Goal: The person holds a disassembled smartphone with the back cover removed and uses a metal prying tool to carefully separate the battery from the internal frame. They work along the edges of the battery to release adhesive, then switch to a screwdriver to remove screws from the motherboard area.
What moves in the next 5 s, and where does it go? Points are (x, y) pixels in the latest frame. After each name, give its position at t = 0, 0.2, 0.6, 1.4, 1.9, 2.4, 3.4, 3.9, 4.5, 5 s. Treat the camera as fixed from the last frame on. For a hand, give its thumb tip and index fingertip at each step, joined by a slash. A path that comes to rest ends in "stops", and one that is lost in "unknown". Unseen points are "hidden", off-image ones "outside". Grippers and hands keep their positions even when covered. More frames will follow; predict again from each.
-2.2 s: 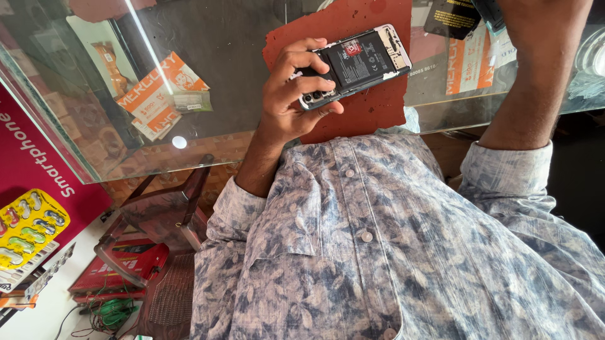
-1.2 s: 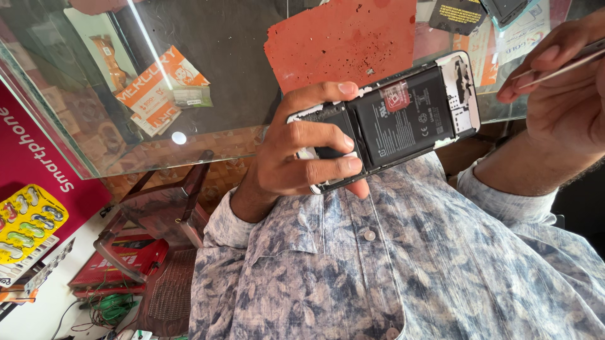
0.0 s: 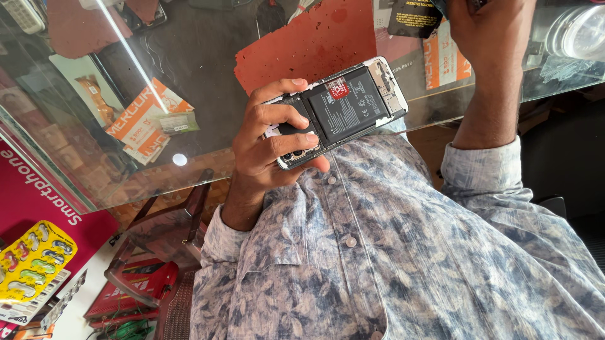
opened smartphone with exposed battery: (336, 111) (336, 112) (335, 110) (333, 111) (336, 117) (332, 118) (340, 138) (344, 148) (326, 138) (326, 145)
metal tweezers (prying tool): hidden hidden (459, 11) (492, 11) (458, 7) (483, 9) (529, 11) (538, 11) (500, 122) (456, 192)
left hand: (334, 175)/(316, 139) (335, 173)/(318, 139) (334, 172)/(316, 137) (329, 172)/(310, 136) (328, 179)/(309, 139) (324, 179)/(302, 138) (344, 198)/(321, 180) (339, 199)/(318, 191) (341, 201)/(309, 176) (343, 202)/(310, 189)
right hand: outside/(473, 10) (461, 2)/(468, 13) (458, 10)/(458, 13) outside/(481, 7) (448, 6)/(455, 11) outside/(482, 20) outside/(512, 23) (585, 5)/(519, 19) (468, 131)/(485, 109) (397, 199)/(424, 185)

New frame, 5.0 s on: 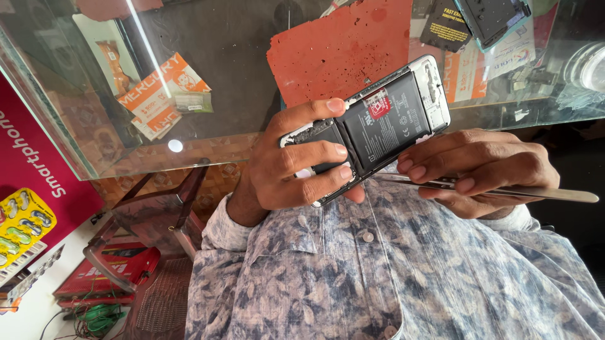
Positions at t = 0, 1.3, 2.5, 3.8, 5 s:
opened smartphone with exposed battery: (367, 129) (373, 132) (380, 132) (380, 132) (372, 126)
metal tweezers (prying tool): (492, 189) (493, 173) (442, 202) (437, 202) (413, 197)
left hand: (372, 190)/(347, 170) (369, 186)/(351, 175) (371, 190)/(348, 183) (373, 193)/(352, 182) (364, 159)/(362, 150)
right hand: (426, 192)/(462, 178) (436, 186)/(464, 166) (388, 185)/(410, 171) (384, 186)/(412, 171) (378, 162)/(386, 156)

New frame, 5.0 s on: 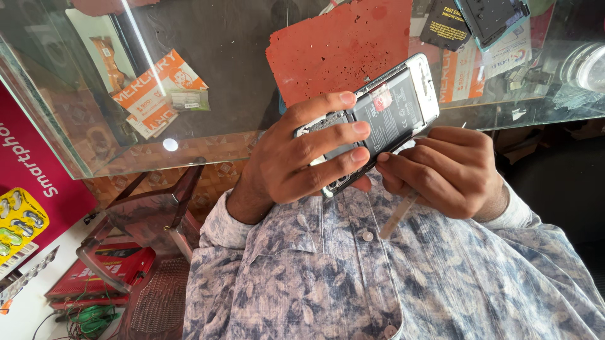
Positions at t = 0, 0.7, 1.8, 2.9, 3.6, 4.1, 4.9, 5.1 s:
opened smartphone with exposed battery: (372, 125) (364, 85) (350, 45) (370, 50) (382, 50) stops
metal tweezers (prying tool): (415, 195) (474, 36) (478, 56) stops
orange precision screwdriver: hidden hidden hidden hidden hidden (402, 76) (383, 75) (377, 82)
left hand: (363, 157)/(363, 148) (356, 129)/(352, 82) (330, 78)/(321, 21) (320, 58)/(323, 22) (346, 91)/(326, 30) (355, 88)/(334, 30) stops
right hand: (377, 161)/(385, 155) (464, 58)/(477, 39) outside outside (386, 123)/(395, 118) (389, 83)/(426, 74) (361, 77)/(386, 68) (384, 84)/(385, 86)

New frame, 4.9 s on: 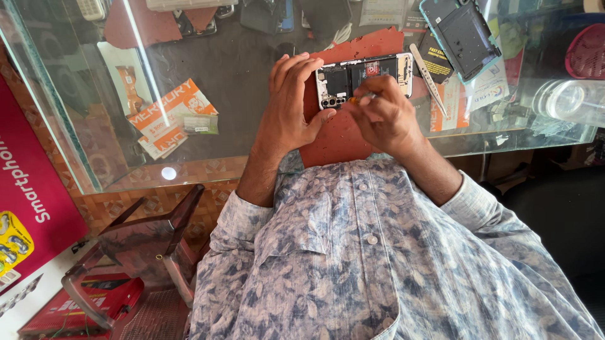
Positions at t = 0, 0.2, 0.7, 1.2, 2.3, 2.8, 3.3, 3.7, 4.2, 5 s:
orange precision screwdriver: (361, 99) (356, 105) (357, 93) (358, 96) (360, 87) (381, 78) (379, 67) (360, 77) (353, 76) (349, 75)
left hand: (340, 111)/(318, 60) (340, 112)/(318, 60) (340, 108)/(318, 58) (335, 110)/(318, 59) (336, 108)/(318, 59) (345, 118)/(338, 92) (330, 92)/(330, 83) (325, 87)/(326, 80) (323, 85)/(324, 79) (320, 85)/(321, 78)
right hand: (343, 102)/(363, 92) (363, 108)/(362, 106) (345, 100)/(358, 80) (350, 109)/(360, 91) (357, 95)/(366, 70) (369, 88)/(402, 54) (363, 80)/(395, 56) (357, 84)/(374, 64) (341, 90)/(359, 65) (350, 89)/(354, 67)

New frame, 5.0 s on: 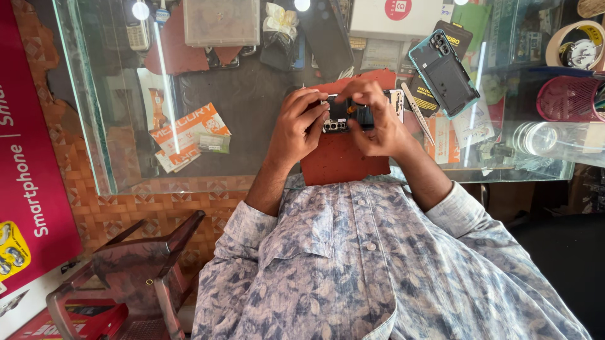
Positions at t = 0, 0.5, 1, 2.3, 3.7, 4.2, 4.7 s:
orange precision screwdriver: (353, 106) (360, 99) (364, 95) (364, 95) (322, 111) (375, 84) (363, 90)
left hand: (326, 113)/(327, 107) (328, 112)/(329, 107) (339, 118)/(341, 114) (331, 109)/(330, 104) (330, 121)/(331, 117) (330, 111)/(330, 104) (333, 111)/(331, 105)
right hand: (353, 118)/(357, 98) (357, 108)/(362, 84) (357, 105)/(382, 73) (349, 96)/(368, 81) (341, 127)/(343, 104) (365, 95)/(397, 69) (356, 100)/(377, 74)

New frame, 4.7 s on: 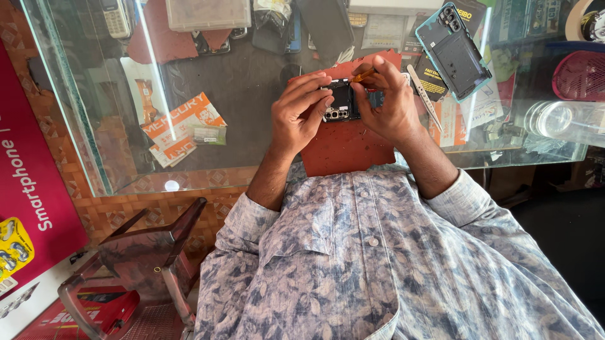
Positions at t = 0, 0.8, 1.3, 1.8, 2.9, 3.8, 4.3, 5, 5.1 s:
orange precision screwdriver: (364, 75) (352, 80) (373, 69) (446, 42) (507, 46) (368, 79) (365, 68) (343, 75) (354, 70)
teal phone back cover: (453, 51) (453, 51) (453, 51) (453, 51) (444, 42) (426, 40) stops
left hand: (332, 98)/(330, 92) (330, 95)/(329, 88) (328, 90)/(331, 79) (341, 91)/(336, 91) (420, 35)/(422, 34) (340, 127)/(316, 76) stops
right hand: (357, 85)/(379, 57) (356, 95)/(357, 71) (365, 80)/(386, 46) (433, 60)/(460, 16) (488, 43)/(504, 35) (356, 90)/(381, 74) (356, 78)/(378, 65) (338, 89)/(346, 72) (346, 73)/(351, 47)

